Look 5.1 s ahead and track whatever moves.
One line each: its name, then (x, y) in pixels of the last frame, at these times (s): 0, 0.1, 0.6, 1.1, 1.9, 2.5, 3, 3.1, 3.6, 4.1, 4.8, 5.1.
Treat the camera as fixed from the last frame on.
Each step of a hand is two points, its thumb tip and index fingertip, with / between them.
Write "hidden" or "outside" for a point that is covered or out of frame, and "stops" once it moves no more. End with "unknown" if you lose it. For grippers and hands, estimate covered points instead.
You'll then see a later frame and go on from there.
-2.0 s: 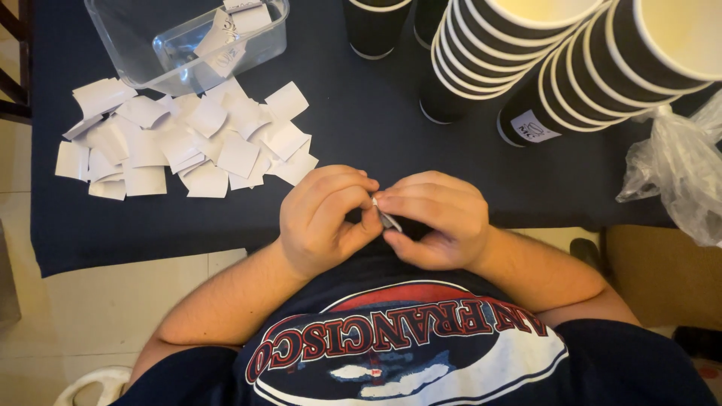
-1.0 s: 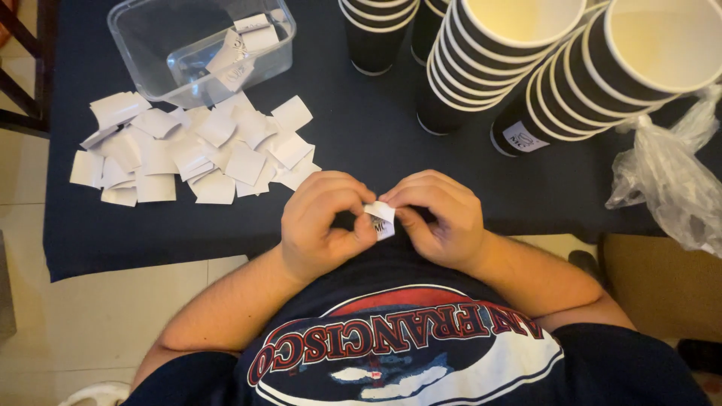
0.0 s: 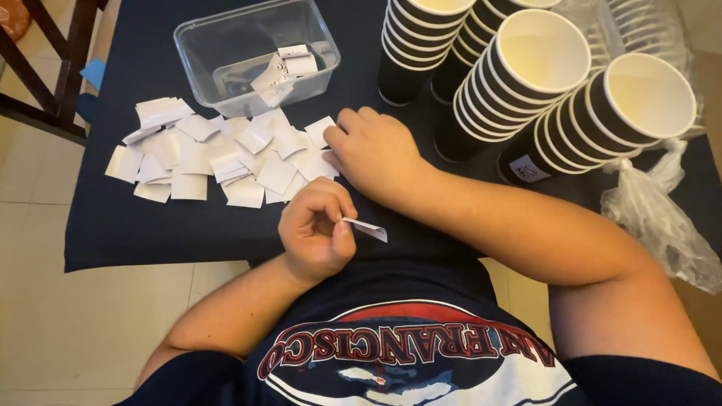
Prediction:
stack of black paper cups: (508, 90) (508, 90) (508, 90) (508, 90) (482, 140) (412, 158) (391, 161) (406, 159) (424, 162) stops
black paper cup: (459, 141) (459, 141) (459, 141) (459, 141) (460, 221) (411, 234) (404, 235) (409, 234) stops
white logo sticker: (368, 230) (370, 230) (417, 218) (471, 216) (494, 237) (451, 260) (449, 262) (446, 257) (437, 243) (431, 240) stops
left hand: (352, 215)/(338, 223) (354, 212)/(340, 223) (405, 213)/(397, 216) (464, 183)/(456, 106) (455, 210)/(469, 159) (383, 202)/(418, 175) (395, 217)/(420, 172) (377, 211)/(413, 162) (397, 201)/(400, 143) (397, 206)/(394, 143) (401, 218)/(389, 143) (396, 212)/(385, 144)
right hand: (334, 154)/(335, 144) (335, 150)/(338, 136) (414, 230)/(411, 212) (495, 219)/(486, 217) (510, 236)/(513, 232) (466, 257)/(469, 250) (461, 260)/(464, 256) (460, 253)/(462, 250) (446, 243)/(452, 237) (441, 239)/(446, 233) (436, 237)/(451, 231) (435, 230)/(466, 217)

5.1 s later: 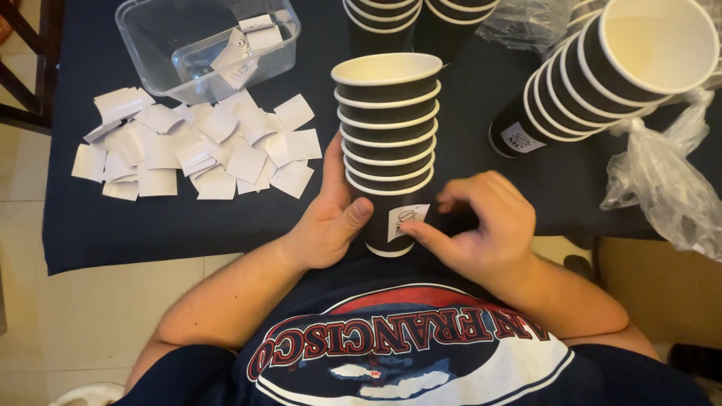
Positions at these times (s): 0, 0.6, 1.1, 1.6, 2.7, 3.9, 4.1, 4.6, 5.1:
stack of black paper cups: (388, 138) (390, 142) (388, 142) (393, 131) (437, 67) stops
black paper cup: (388, 221) (388, 224) (389, 224) (392, 217) (409, 144) stops
white logo sticker: (406, 221) (405, 221) (398, 223) (407, 216) (413, 143) stops
white logo sticker: (236, 65) (236, 65) (236, 65) (236, 65) (236, 65) (226, 37) (235, 25) (364, 197) (365, 185)
left hand: (363, 200)/(349, 124) (369, 206)/(352, 127) (362, 200)/(356, 123) (402, 221)/(363, 116) (234, 30)/(232, 31) (206, 29)/(227, 33) (218, 17)/outside (357, 192)/(358, 184) (362, 177)/(373, 166)
right hand: (406, 216)/(441, 200) (386, 216)/(421, 202) (414, 203)/(443, 206) (423, 205)/(442, 195) (433, 180)/(456, 177) (432, 181)/(448, 180) (432, 182)/(448, 181) (433, 172)/(453, 168) (435, 162)/(471, 145)

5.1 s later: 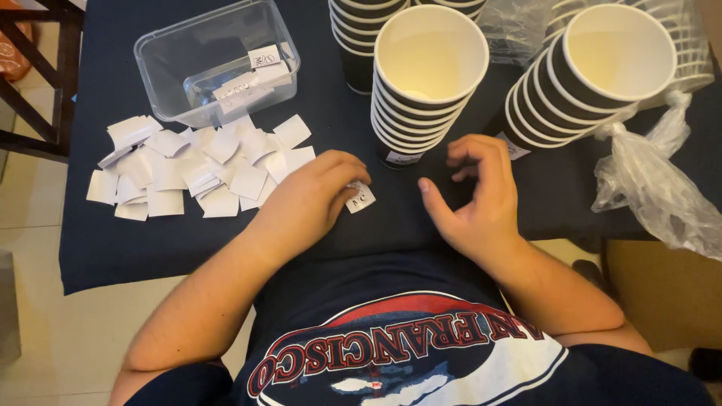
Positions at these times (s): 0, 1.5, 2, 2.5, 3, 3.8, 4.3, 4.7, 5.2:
stack of black paper cups: (420, 87) (340, 156) (325, 175) (342, 198) (237, 150) (352, 96) (384, 76) stops
black paper cup: (399, 158) (415, 197) (413, 209) (415, 245) (406, 154) (464, 88) stops
white logo sticker: (403, 157) hidden hidden (412, 255) (429, 199) (454, 120) stops
white logo sticker: (360, 198) hidden hidden hidden (367, 203) (367, 203) (367, 203) (366, 203) (401, 181)
left hand: (357, 191)/(367, 180) (397, 210)/(367, 131) (397, 225)/(360, 146) (394, 271)/(386, 165) (328, 187)/(272, 133) (363, 156)/(309, 74) (373, 136)/(343, 53) (388, 263)/(394, 245) (441, 301)/(435, 289)
right hand: (424, 174)/(456, 157) (375, 218)/(405, 134) (374, 223)/(408, 149) (386, 275)/(363, 176) (382, 187)/(423, 115) (410, 210)/(434, 174) (398, 181)/(412, 127) (378, 223)/(368, 198) (405, 188)/(412, 180)

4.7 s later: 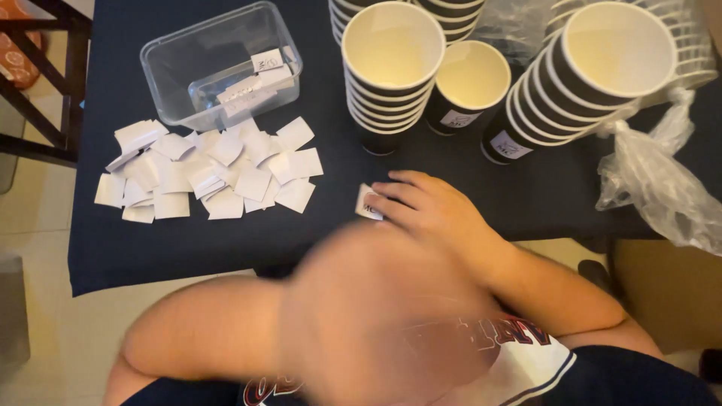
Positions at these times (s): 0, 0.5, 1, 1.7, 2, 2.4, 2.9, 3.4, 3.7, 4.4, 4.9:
white logo sticker: (369, 203) (403, 181) (399, 204) (395, 209) (396, 214) (392, 215) (394, 220) stops
left hand: (390, 260)/(396, 243) (443, 299)/(438, 287) (386, 199)/(388, 198) (377, 196)/(385, 197) (374, 193)/(384, 197) (367, 190)/(381, 193) (370, 200)/(387, 203) (370, 205)/(384, 207) (367, 204)/(383, 207) (373, 203)/(382, 208) (378, 200)/(377, 204)
right hand: (381, 223)/(370, 199) (407, 189)/(414, 180) (387, 209)/(393, 196) (384, 209)/(386, 199) (383, 213)/(385, 203) (381, 218)/(380, 204) stops

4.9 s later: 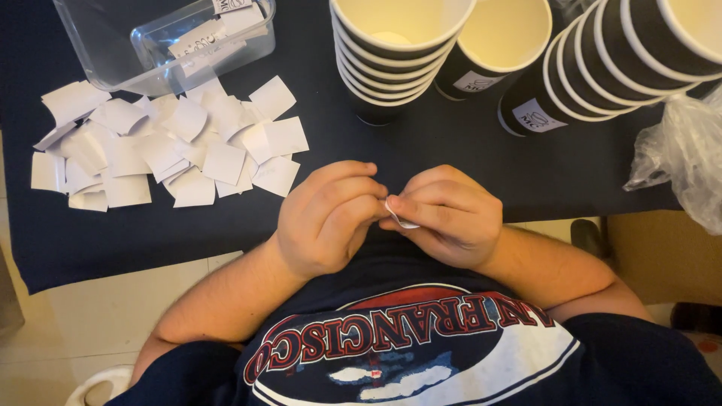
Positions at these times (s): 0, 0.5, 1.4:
left hand: (383, 196)/(380, 197) (395, 206)/(390, 201) (390, 215)/(382, 205)

